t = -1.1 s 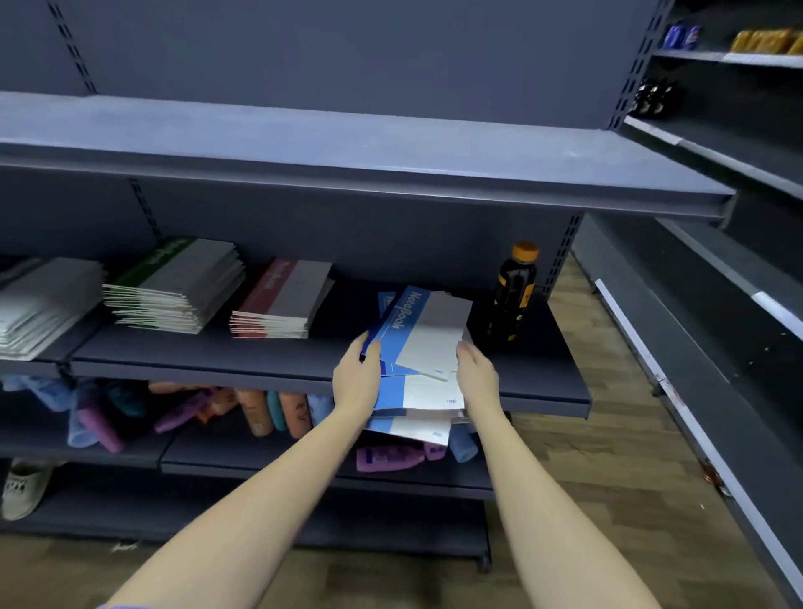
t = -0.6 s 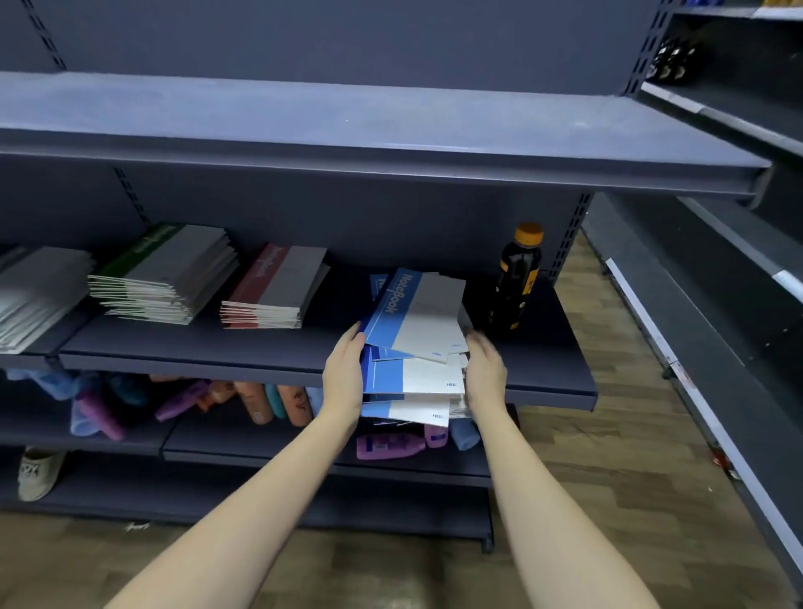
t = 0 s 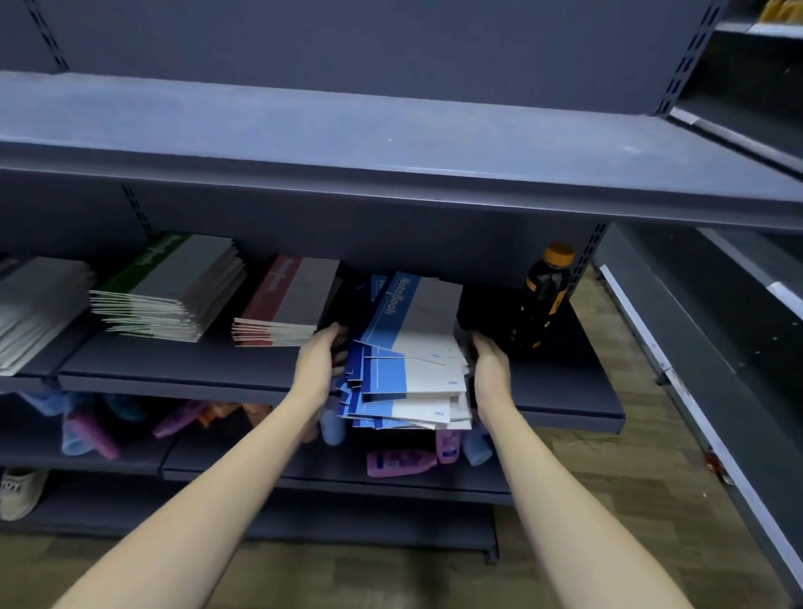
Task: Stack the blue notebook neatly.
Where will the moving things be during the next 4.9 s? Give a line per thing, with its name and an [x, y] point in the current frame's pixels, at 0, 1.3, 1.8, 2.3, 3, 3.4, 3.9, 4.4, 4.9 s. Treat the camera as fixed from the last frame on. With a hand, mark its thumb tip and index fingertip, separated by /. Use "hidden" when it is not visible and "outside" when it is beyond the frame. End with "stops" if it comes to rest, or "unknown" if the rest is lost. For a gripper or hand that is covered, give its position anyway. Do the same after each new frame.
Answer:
stack of blue and white notebooks: [408, 352] [422, 348] [422, 353] [419, 353] [425, 315] [423, 302] stops
left hand: [339, 326]/[352, 329] [386, 269]/[387, 269] [365, 293]/[363, 282] [369, 349]/[373, 328] [351, 320]/[355, 301] [354, 299]/[360, 290] [381, 284]/[384, 283] [377, 304]/[380, 291] [359, 300]/[370, 285]
right hand: [474, 336]/[464, 329] [455, 318]/[463, 296] [480, 314]/[481, 305] [479, 367]/[470, 344] [486, 330]/[485, 314] [478, 314]/[473, 299] [467, 312]/[468, 300] [485, 321]/[473, 305] [479, 314]/[473, 299]

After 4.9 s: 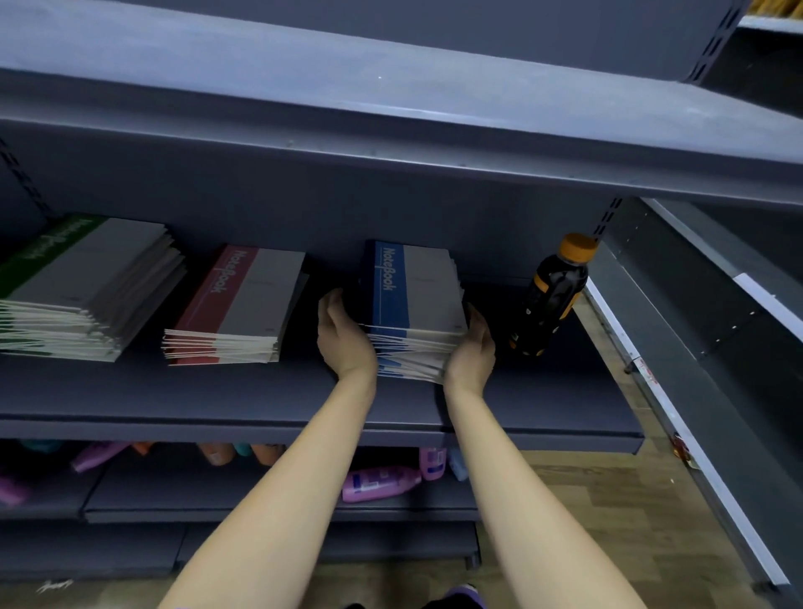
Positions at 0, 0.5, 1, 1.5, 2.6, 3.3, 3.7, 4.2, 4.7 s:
left hand: [330, 304]/[343, 285] [344, 294]/[350, 285] [377, 261]/[372, 263] [378, 269]/[364, 271] [361, 252]/[389, 273] [368, 250]/[394, 263] [375, 243]/[381, 244] [369, 250]/[401, 271] [362, 253]/[374, 271]
right hand: [477, 320]/[468, 301] [476, 310]/[469, 299] [482, 287]/[454, 279] [485, 280]/[446, 290] [476, 262]/[439, 273] [476, 271]/[441, 270] [483, 265]/[453, 270] [470, 250]/[461, 269] [507, 265]/[455, 275]

